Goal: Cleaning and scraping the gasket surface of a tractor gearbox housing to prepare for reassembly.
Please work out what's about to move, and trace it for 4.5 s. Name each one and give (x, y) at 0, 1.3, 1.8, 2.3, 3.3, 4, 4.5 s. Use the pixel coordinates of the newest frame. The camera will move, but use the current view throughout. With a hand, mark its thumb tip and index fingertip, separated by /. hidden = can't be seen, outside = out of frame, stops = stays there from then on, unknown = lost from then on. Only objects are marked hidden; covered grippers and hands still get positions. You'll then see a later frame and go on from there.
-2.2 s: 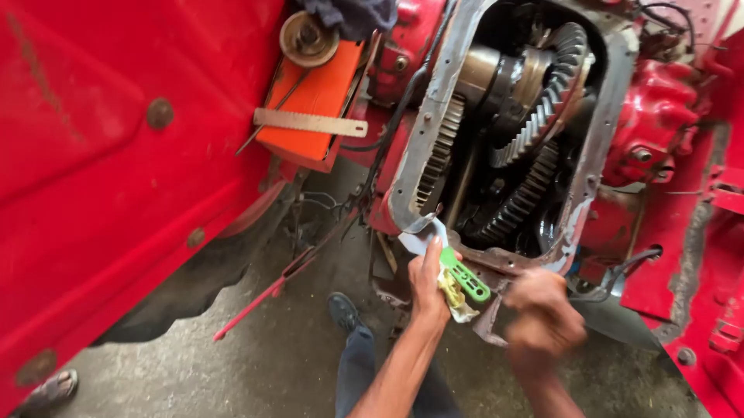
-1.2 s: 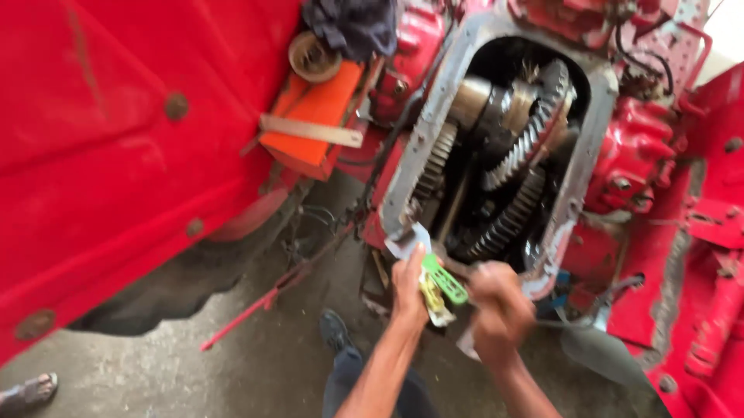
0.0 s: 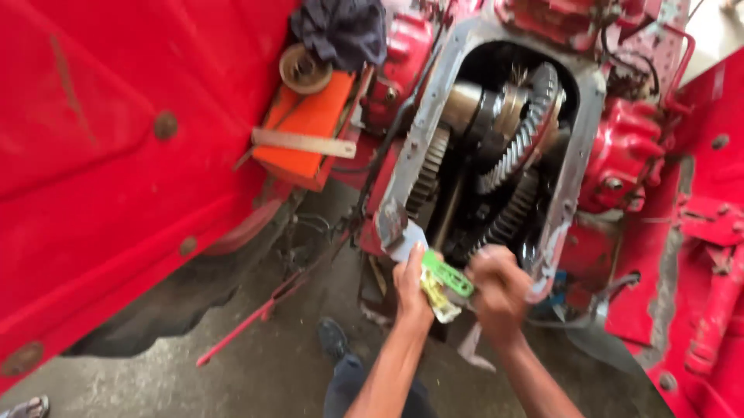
green-handled metal scraper: (429, 259) (411, 249) (401, 251) (408, 255) (382, 254) (403, 248) (399, 261)
yellow stained rag: (439, 298) (368, 264) (284, 98) stops
left hand: (417, 245)/(435, 258) (376, 231)/(373, 225) (338, 180)/(344, 177) (401, 258)/(417, 272) (389, 260)/(401, 278) (406, 249)/(424, 259) (400, 270)/(406, 295)
right hand: (483, 276)/(481, 277) (415, 281)/(419, 252) (401, 273)/(407, 249) (415, 275)/(419, 251) (383, 275)/(402, 256) (412, 262)/(421, 243) (396, 285)/(415, 266)

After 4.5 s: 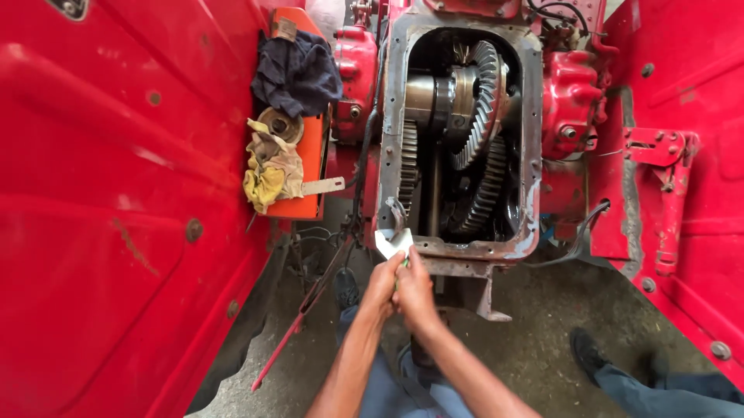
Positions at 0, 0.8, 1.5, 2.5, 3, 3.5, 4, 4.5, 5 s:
green-handled metal scraper: (398, 245) (399, 234) (392, 237) (389, 235) (391, 237) (387, 237) (386, 235) (386, 243) (384, 234)
left hand: (401, 253)/(413, 272) (400, 242)/(416, 248) (395, 241)/(409, 247) (395, 235)/(407, 235) (394, 236)/(404, 235) (388, 238)/(395, 253) (388, 238)/(393, 258) (388, 247)/(394, 262) (390, 231)/(399, 231)
right hand: (402, 267)/(413, 245) (408, 255)/(411, 229) (402, 254)/(399, 230) (399, 248)/(401, 225) (403, 248)/(402, 226) (390, 255)/(399, 235) (385, 253)/(400, 234) (386, 260)/(395, 241) (387, 252)/(389, 232)

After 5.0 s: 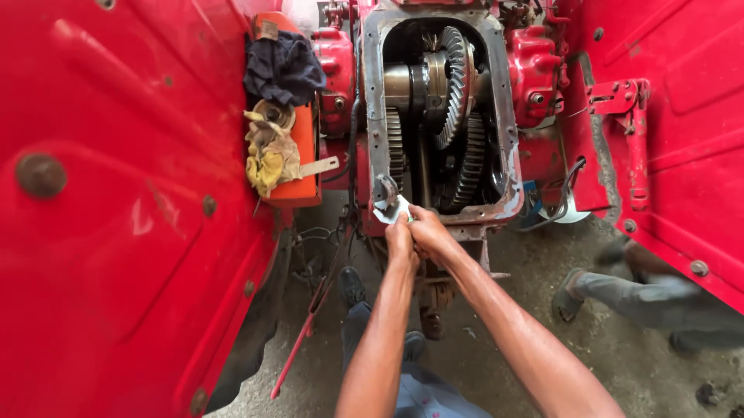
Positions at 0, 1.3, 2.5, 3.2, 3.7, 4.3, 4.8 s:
green-handled metal scraper: (398, 210) (401, 200) (402, 201) (406, 204) (405, 193) stops
right hand: (404, 223)/(402, 206) (404, 208)/(402, 193) (403, 209)/(406, 190) (401, 216)/(415, 201) (408, 203)/(409, 186) stops

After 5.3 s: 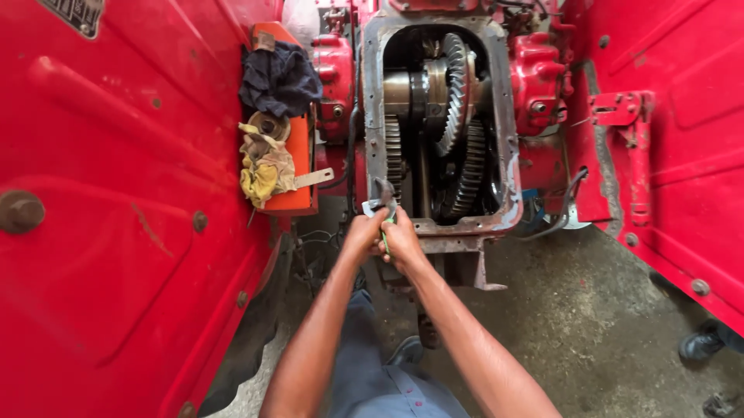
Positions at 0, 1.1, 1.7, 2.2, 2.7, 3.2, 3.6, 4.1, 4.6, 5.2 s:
green-handled metal scraper: (385, 214) (388, 202) (389, 200) (389, 204) (398, 189) (388, 201) (380, 213) (374, 206) (381, 214) (387, 192)
torn strip of old gasket: (384, 192) (379, 177) (371, 177) stops
left hand: (382, 210)/(380, 228) (378, 178)/(375, 177) (380, 211)/(394, 212) (378, 203)/(392, 214) (387, 194)/(401, 194) (377, 199)/(386, 211) (370, 206)/(385, 221) (365, 206)/(363, 228) (377, 214)/(382, 233) (382, 194)/(392, 202)
right hand: (385, 222)/(393, 205) (394, 225)/(388, 212) (392, 226)/(382, 207) (385, 223)/(381, 205) (401, 206)/(392, 194) (381, 219)/(382, 202) (376, 224)/(381, 202) (366, 218)/(374, 205) (381, 227)/(393, 210) (387, 204)/(384, 190)

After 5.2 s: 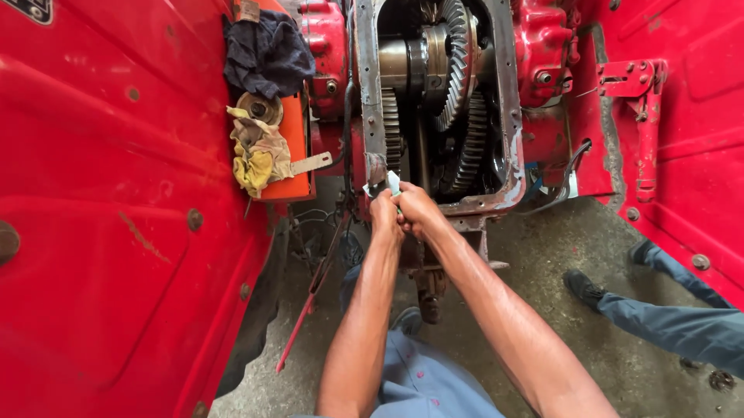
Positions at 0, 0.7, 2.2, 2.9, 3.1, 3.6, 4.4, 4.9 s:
green-handled metal scraper: (392, 187) (383, 205) (405, 221) (404, 165) (400, 161) (409, 159) (422, 262) (414, 272)
torn strip of old gasket: (375, 172) (375, 172) (379, 193) (374, 155) (375, 148) (382, 103) (400, 355) (371, 364)
left hand: (386, 189)/(397, 197) (377, 203)/(384, 218) (377, 204)/(361, 197) (373, 181)/(376, 164) (372, 175)/(373, 163) (401, 152)/(403, 139) (387, 324)/(400, 318) (364, 299)/(379, 306)
right hand: (392, 201)/(389, 186) (380, 216)/(386, 201) (405, 227)/(404, 217) (396, 175)/(405, 172) (391, 173)/(399, 175) (397, 172)/(397, 172) (411, 270)/(412, 259) (395, 290)/(406, 289)

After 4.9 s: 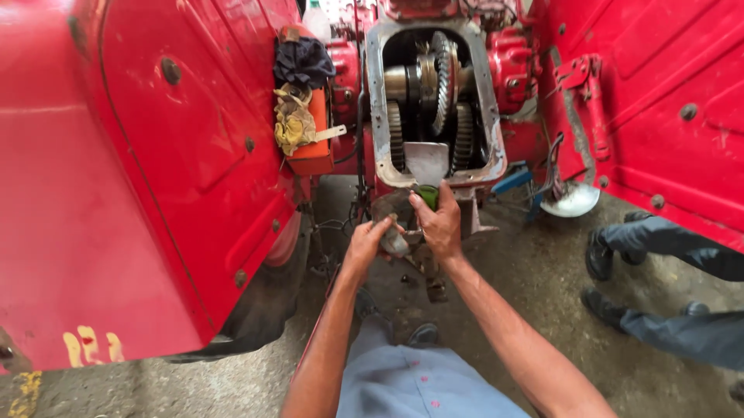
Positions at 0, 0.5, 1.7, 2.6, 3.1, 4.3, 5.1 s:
green-handled metal scraper: (427, 180) (419, 170) (359, 184) (402, 204) (469, 197) (482, 189) (466, 198)
torn strip of old gasket: (392, 230) (382, 189) (352, 200) hidden hidden hidden hidden
left hand: (387, 219)/(400, 230) (368, 195)/(371, 192) (348, 206)/(351, 204) (397, 199)/(407, 208) (473, 187)/(474, 195) (488, 177)/(487, 189) (478, 190)/(475, 203)
right hand: (412, 195)/(421, 197) (402, 183)/(407, 179) (354, 202)/(360, 196) (398, 226)/(407, 200) (485, 210)/(486, 205) (506, 172)/(495, 180) (496, 188)/(484, 190)

